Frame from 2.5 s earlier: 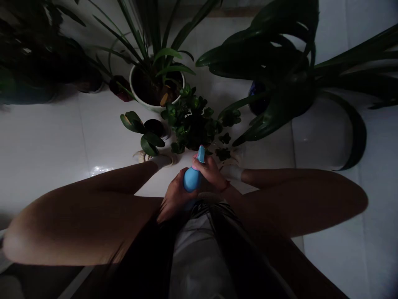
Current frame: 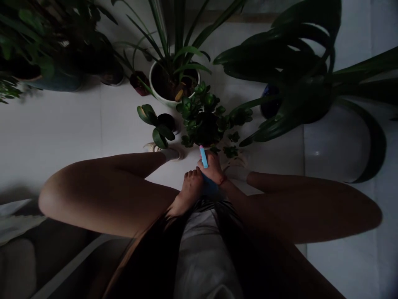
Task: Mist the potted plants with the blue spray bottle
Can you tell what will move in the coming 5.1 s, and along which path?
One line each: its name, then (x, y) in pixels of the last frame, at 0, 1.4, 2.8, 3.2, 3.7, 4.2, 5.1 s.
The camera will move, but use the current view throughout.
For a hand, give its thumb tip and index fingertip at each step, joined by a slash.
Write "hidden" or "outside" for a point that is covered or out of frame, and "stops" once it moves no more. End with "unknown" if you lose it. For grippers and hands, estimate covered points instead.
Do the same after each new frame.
blue spray bottle: (208, 176) (228, 185) (248, 181) (253, 170) (264, 154) (266, 153) (209, 149)
left hand: (200, 179)/(198, 175) (205, 185)/(205, 178) (206, 186)/(206, 179) (206, 185)/(206, 177) (205, 185)/(207, 180) (206, 184)/(206, 179) (207, 183)/(210, 178)
right hand: (200, 161)/(199, 160) (219, 175)/(219, 173) (243, 160)/(239, 153) (243, 154)/(241, 152) (255, 133)/(255, 134) (252, 132)/(250, 131) (208, 128)/(208, 127)

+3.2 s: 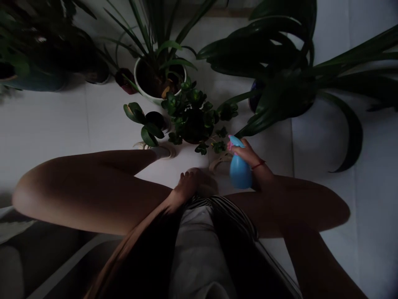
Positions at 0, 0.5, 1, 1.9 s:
blue spray bottle: (239, 164) (248, 148) (250, 147) (194, 145)
right hand: (229, 149)/(227, 147) (239, 127)/(239, 129) (236, 126)/(234, 126) (191, 124)/(192, 123)

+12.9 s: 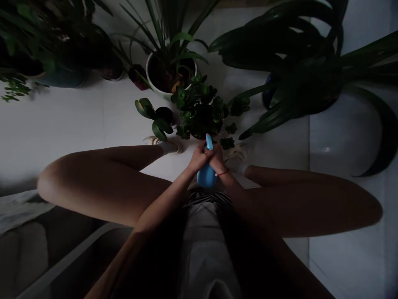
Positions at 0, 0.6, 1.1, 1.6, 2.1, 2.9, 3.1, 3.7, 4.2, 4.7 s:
blue spray bottle: (207, 168) (202, 166) (203, 164) (212, 168) (217, 168) (209, 164) (208, 164) (206, 163) (210, 164) (200, 166)
left hand: (213, 151)/(211, 143) (207, 144)/(206, 141) (210, 142)/(208, 139) (225, 154)/(218, 145) (224, 174)/(218, 158) (216, 168)/(209, 157) (215, 169)/(207, 156) (213, 167)/(206, 156) (215, 168)/(208, 153) (208, 150)/(208, 143)

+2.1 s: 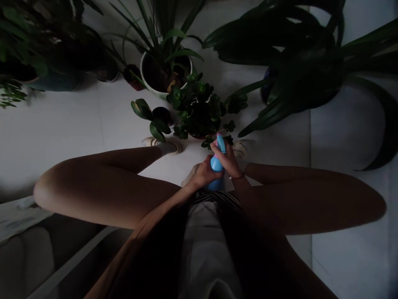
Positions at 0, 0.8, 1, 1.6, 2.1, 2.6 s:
blue spray bottle: (216, 168) (208, 164) (207, 164) (205, 163) (208, 164) (198, 167)
left hand: (223, 173)/(216, 158) (215, 168)/(207, 157) (214, 168)/(206, 156) (212, 167)/(204, 156) (214, 168)/(206, 153) (206, 150)/(206, 143)
right hand: (211, 144)/(210, 144) (202, 140)/(201, 144) (202, 139)/(201, 145) (199, 138)/(198, 142) (206, 138)/(205, 145) (192, 146)/(192, 142)

